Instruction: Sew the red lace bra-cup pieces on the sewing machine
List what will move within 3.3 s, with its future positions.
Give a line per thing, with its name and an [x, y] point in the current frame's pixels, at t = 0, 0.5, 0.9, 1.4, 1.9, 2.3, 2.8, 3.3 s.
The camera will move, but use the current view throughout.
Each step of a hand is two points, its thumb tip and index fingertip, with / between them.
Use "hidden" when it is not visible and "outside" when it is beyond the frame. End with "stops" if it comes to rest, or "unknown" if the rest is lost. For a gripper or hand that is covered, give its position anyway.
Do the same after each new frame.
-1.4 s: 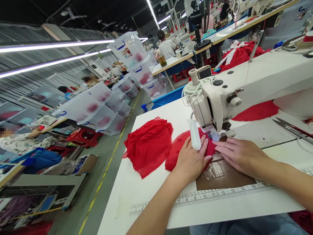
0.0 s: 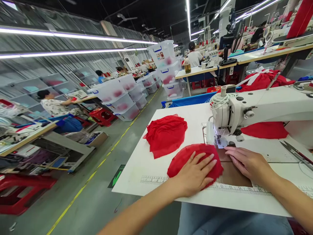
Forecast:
red lace bra cup: [195, 164] [202, 179] [200, 177] [200, 178] [199, 178] [199, 177] [203, 181] [223, 193]
metal scissors: [298, 155] [260, 154] [235, 154] [209, 153] [205, 151] [239, 158] [245, 163] [267, 181]
left hand: [215, 180]/[216, 161] [195, 155]/[193, 151] [193, 145]/[195, 148] [194, 145]/[195, 146] [192, 143]/[192, 146] [182, 142]/[184, 134] [215, 159]/[210, 162] [225, 174]/[219, 173]

